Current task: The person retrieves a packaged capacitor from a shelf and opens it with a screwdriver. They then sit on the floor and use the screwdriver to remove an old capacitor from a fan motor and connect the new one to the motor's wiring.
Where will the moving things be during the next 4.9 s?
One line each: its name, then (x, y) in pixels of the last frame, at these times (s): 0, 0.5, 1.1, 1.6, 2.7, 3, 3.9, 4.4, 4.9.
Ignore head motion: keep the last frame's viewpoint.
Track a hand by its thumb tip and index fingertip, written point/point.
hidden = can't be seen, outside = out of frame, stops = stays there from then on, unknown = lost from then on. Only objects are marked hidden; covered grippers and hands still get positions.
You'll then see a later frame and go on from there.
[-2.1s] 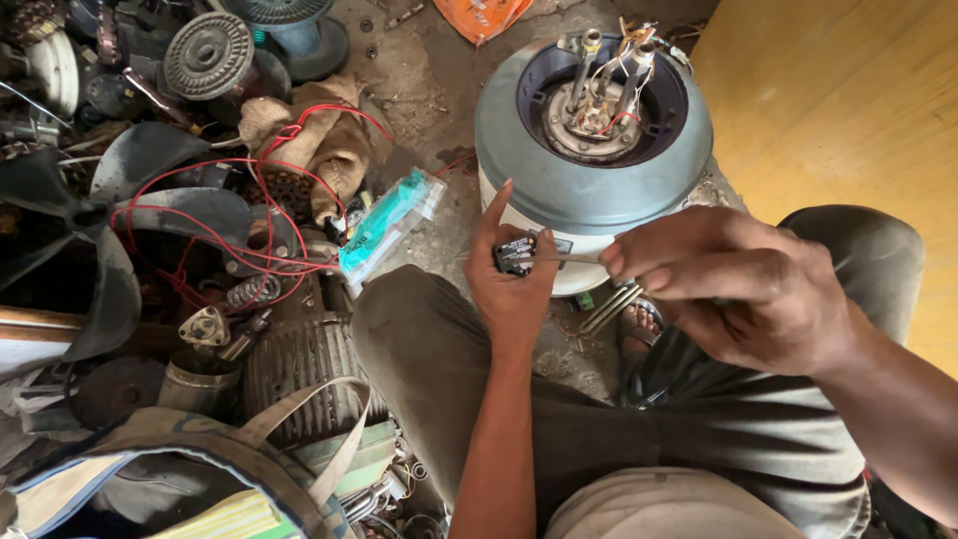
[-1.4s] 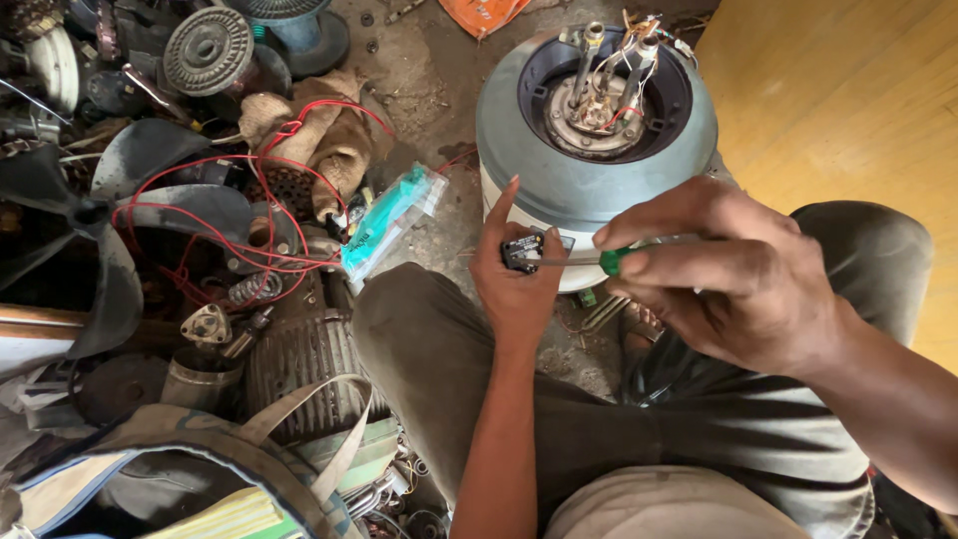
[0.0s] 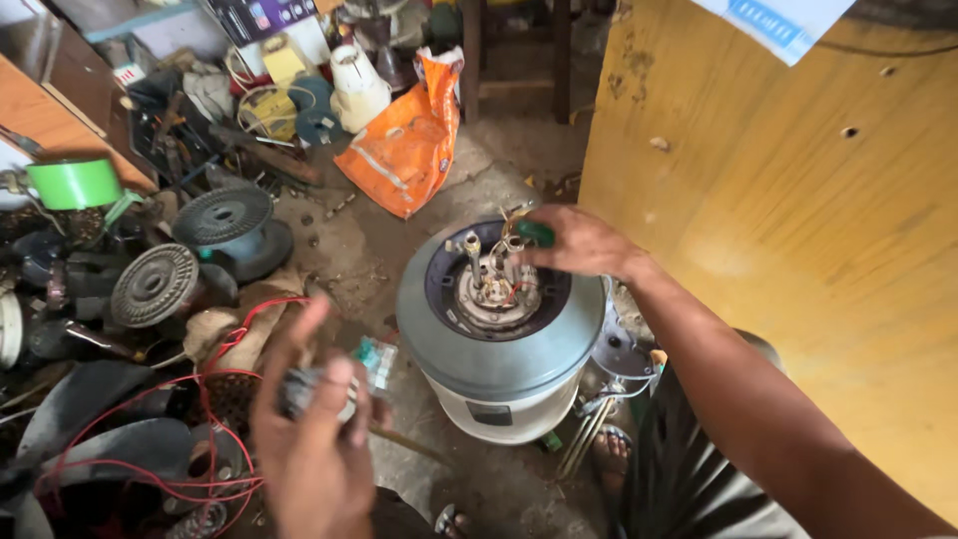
green-handled screwdriver: (533, 234) (535, 232) (465, 337) (529, 274) (520, 299) (517, 302) (515, 304) stops
black thermostat with long brass rod: (332, 401) (298, 341) (290, 311) (277, 308) (247, 198) (311, 199) (334, 192) (335, 191) (291, 201)
round blue-grey and white water heater: (500, 317) (506, 302) (467, 328) (471, 315) (489, 308) (497, 307) (507, 309) stops
left hand: (345, 368)/(318, 308) (278, 281)/(283, 278) (276, 262)/(277, 255) (261, 261)/(257, 256) (199, 156)/(182, 114) (291, 162)/(271, 141) (326, 149)/(300, 126) (328, 150)/(305, 127) (264, 163)/(248, 142)
right hand: (513, 257)/(519, 221) (521, 260)/(519, 217) (475, 352)/(461, 320) (511, 295)/(510, 270) (514, 315)/(499, 281) (518, 319)/(501, 282) (512, 319)/(503, 284) stops

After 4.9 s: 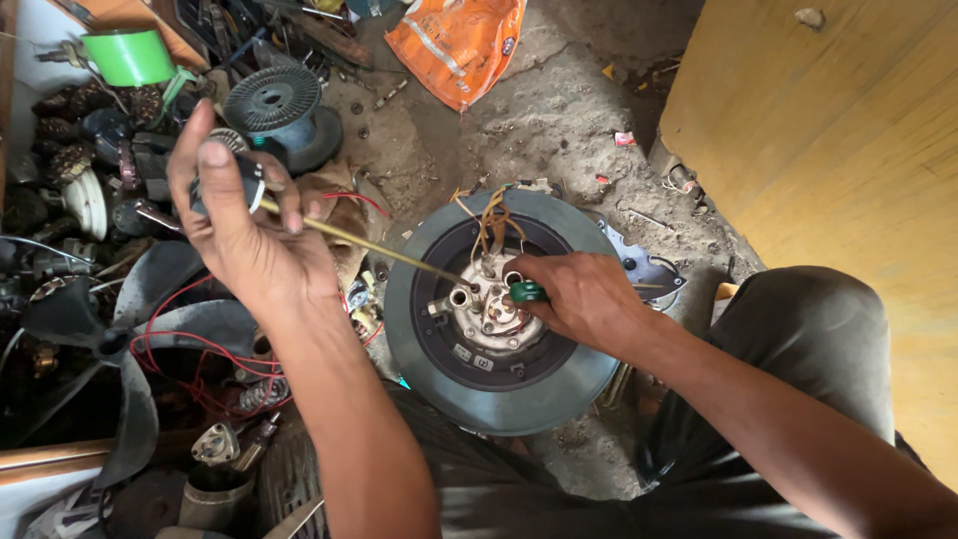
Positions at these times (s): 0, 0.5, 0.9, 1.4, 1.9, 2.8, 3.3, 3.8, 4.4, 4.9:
black thermostat with long brass rod: (251, 189) (280, 194) (267, 171) (345, 223) (399, 243) (463, 271) (464, 272) (466, 275) (477, 275) (472, 281)
left hand: (207, 152)/(197, 122) (258, 158)/(258, 130) (229, 120)/(231, 93) (281, 194)/(340, 150) (381, 209)/(399, 187) (472, 244)/(488, 230) (475, 247)/(479, 230) (463, 282)/(468, 225) (466, 261)/(462, 222) (465, 259)/(455, 231)
right hand: (524, 309)/(513, 268) (524, 310)/(512, 270) (521, 313)/(510, 272) (525, 314)/(515, 271) (520, 314)/(513, 274) (527, 305)/(520, 267) (531, 306)/(523, 268) (538, 309)/(524, 271) stops

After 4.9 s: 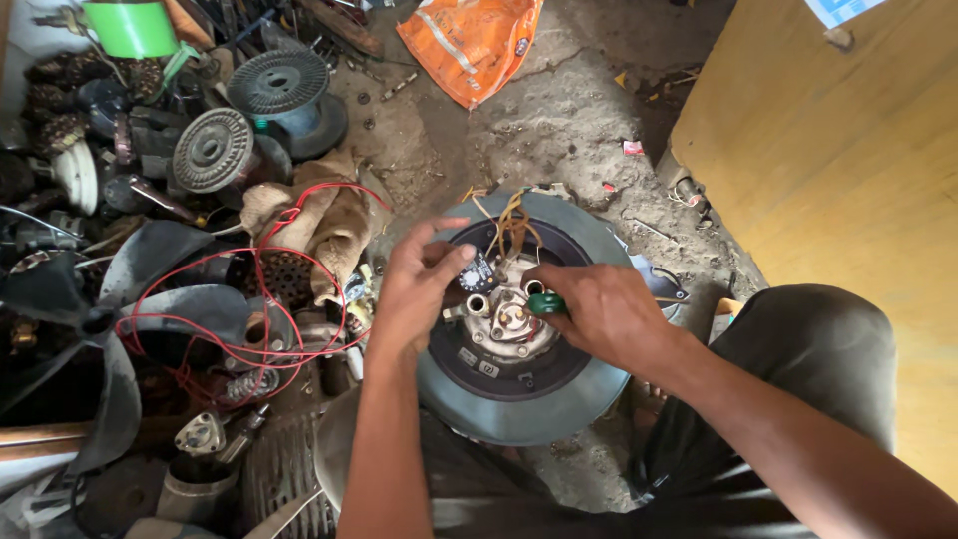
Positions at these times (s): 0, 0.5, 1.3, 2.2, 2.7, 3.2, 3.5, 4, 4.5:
green-handled screwdriver: (545, 304) (551, 272) (495, 242) (516, 258) (513, 254) (532, 216) (583, 225) (599, 200) (565, 202)
black thermostat with long brass rod: (476, 277) (492, 272) (495, 281) (490, 282) (489, 270) (488, 266) (488, 267) (489, 269) (485, 275)
left hand: (473, 253)/(464, 224) (461, 256)/(453, 226) (478, 289)/(451, 230) (464, 285)/(453, 236) (476, 273)/(457, 230) (475, 297)/(474, 242) (477, 298)/(471, 238) (497, 310)/(474, 237) (502, 308)/(469, 237)
right hand: (545, 316)/(536, 275) (530, 297)/(529, 263) (486, 283)/(465, 272) (517, 297)/(466, 263) (539, 258)/(489, 248) (550, 230)/(510, 209) (576, 252)/(561, 229) (595, 220)/(582, 196) (555, 228)/(533, 214)

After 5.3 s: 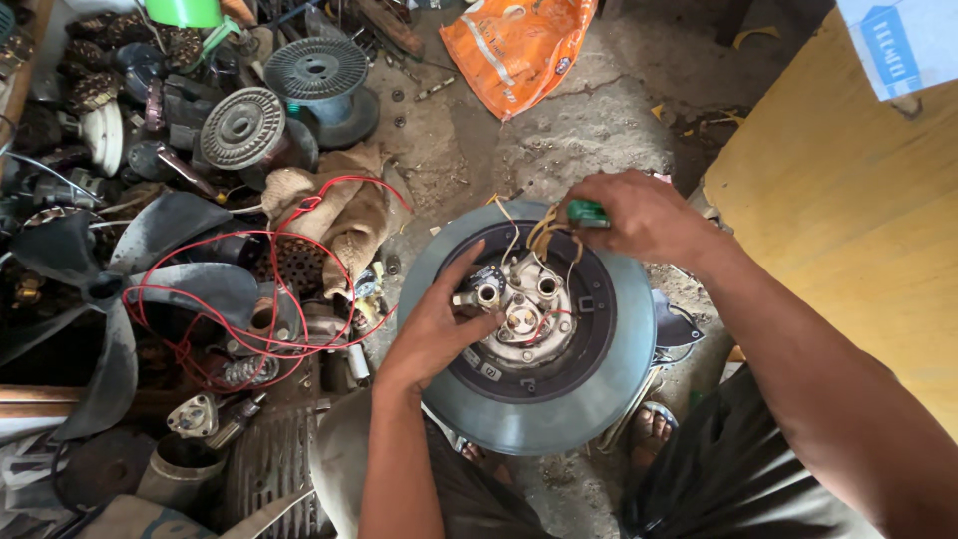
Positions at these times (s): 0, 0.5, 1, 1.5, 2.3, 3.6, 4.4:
green-handled screwdriver: (587, 214) (602, 206) (599, 182) (594, 180) (608, 179) (601, 170) (561, 197)
black thermostat with long brass rod: (485, 281) (480, 284) (474, 288) (466, 297) (459, 308) (468, 300) (468, 294)
left hand: (502, 322)/(481, 245) (506, 319)/(473, 249) (488, 300)/(470, 253) (478, 307)/(461, 265) (470, 317)/(449, 272) (479, 309)/(462, 264) (473, 300)/(456, 256)
right hand: (584, 239)/(570, 215) (591, 230)/(577, 211) (575, 199)/(561, 185) (582, 205)/(555, 197) (579, 223)/(570, 211) (564, 199)/(564, 190) (535, 216)/(536, 199)

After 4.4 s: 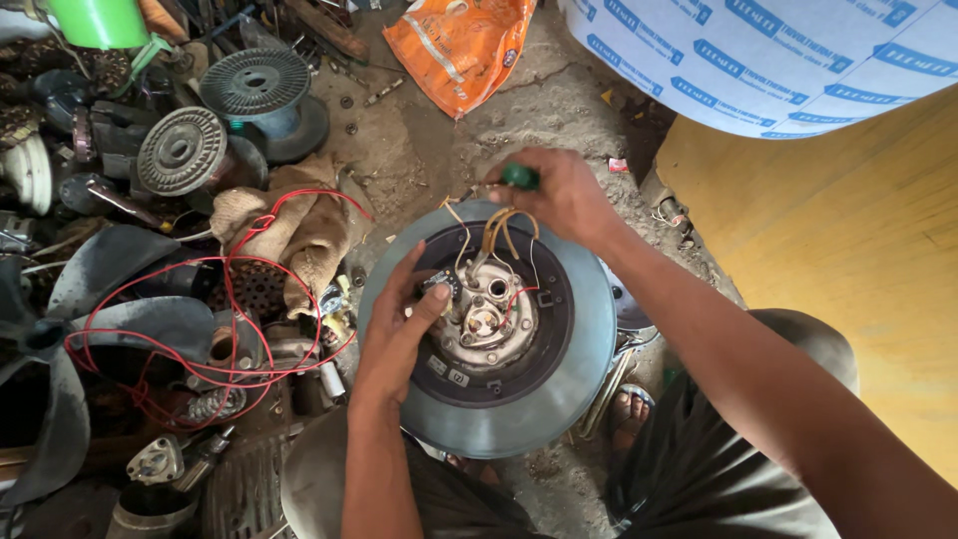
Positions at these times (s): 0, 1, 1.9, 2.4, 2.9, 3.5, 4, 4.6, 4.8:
green-handled screwdriver: (519, 177) (537, 175) (503, 205) (503, 199) (500, 208) (491, 221) (558, 175) stops
left hand: (442, 291)/(423, 249) (456, 294)/(429, 249) (465, 286)/(446, 244) (455, 276)/(444, 243) (446, 263)/(433, 232) (451, 268)/(446, 242) stops
right hand: (496, 199)/(495, 181) (519, 206)/(526, 194) (494, 223)/(488, 206) (487, 227)/(477, 214) (486, 237)/(477, 224) (493, 239)/(470, 219) (536, 210)/(527, 190) (533, 202)/(533, 187) (533, 201)/(536, 194)

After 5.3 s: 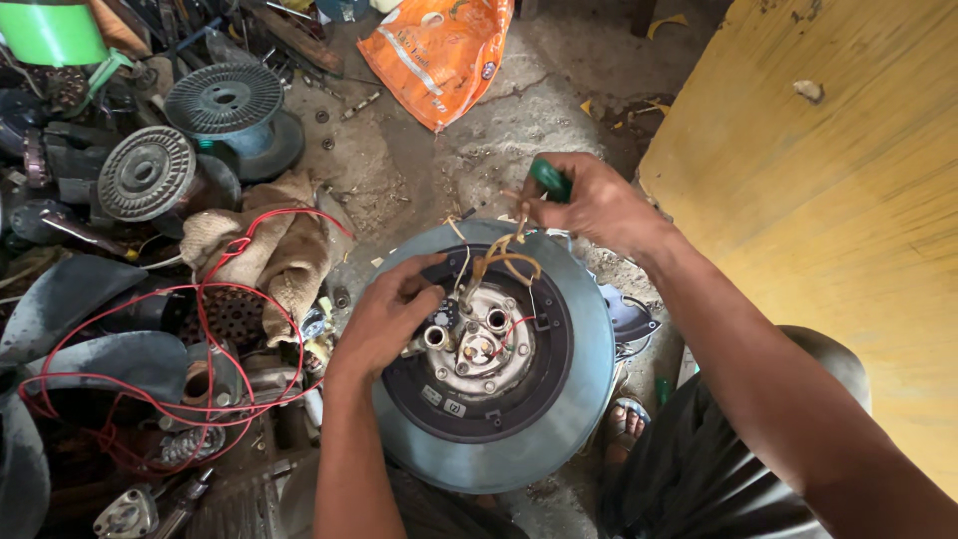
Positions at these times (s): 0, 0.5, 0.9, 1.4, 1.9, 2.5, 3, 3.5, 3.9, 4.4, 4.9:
green-handled screwdriver: (549, 180) (553, 187) (563, 185) (578, 180) (578, 226) (585, 237) (509, 247) (550, 205) (570, 200) (558, 213) (536, 236)
left hand: (441, 295)/(442, 263) (433, 298)/(433, 265) (430, 294)/(432, 261) (416, 287)/(428, 272) (448, 247)/(445, 201) (419, 244)/(408, 203) (433, 264)/(427, 213) (427, 257)/(422, 210) (445, 268)/(442, 212) (455, 257)/(462, 214) (490, 262)/(493, 236)
right hand: (527, 215)/(533, 212) (539, 215)/(529, 209) (551, 211)/(553, 202) (563, 219)/(564, 206) (565, 263)/(557, 253) (569, 267)/(575, 265) (496, 270)/(475, 225) (514, 228)/(520, 215) (526, 231)/(527, 215) (518, 237)/(520, 209) (505, 256)/(498, 234)

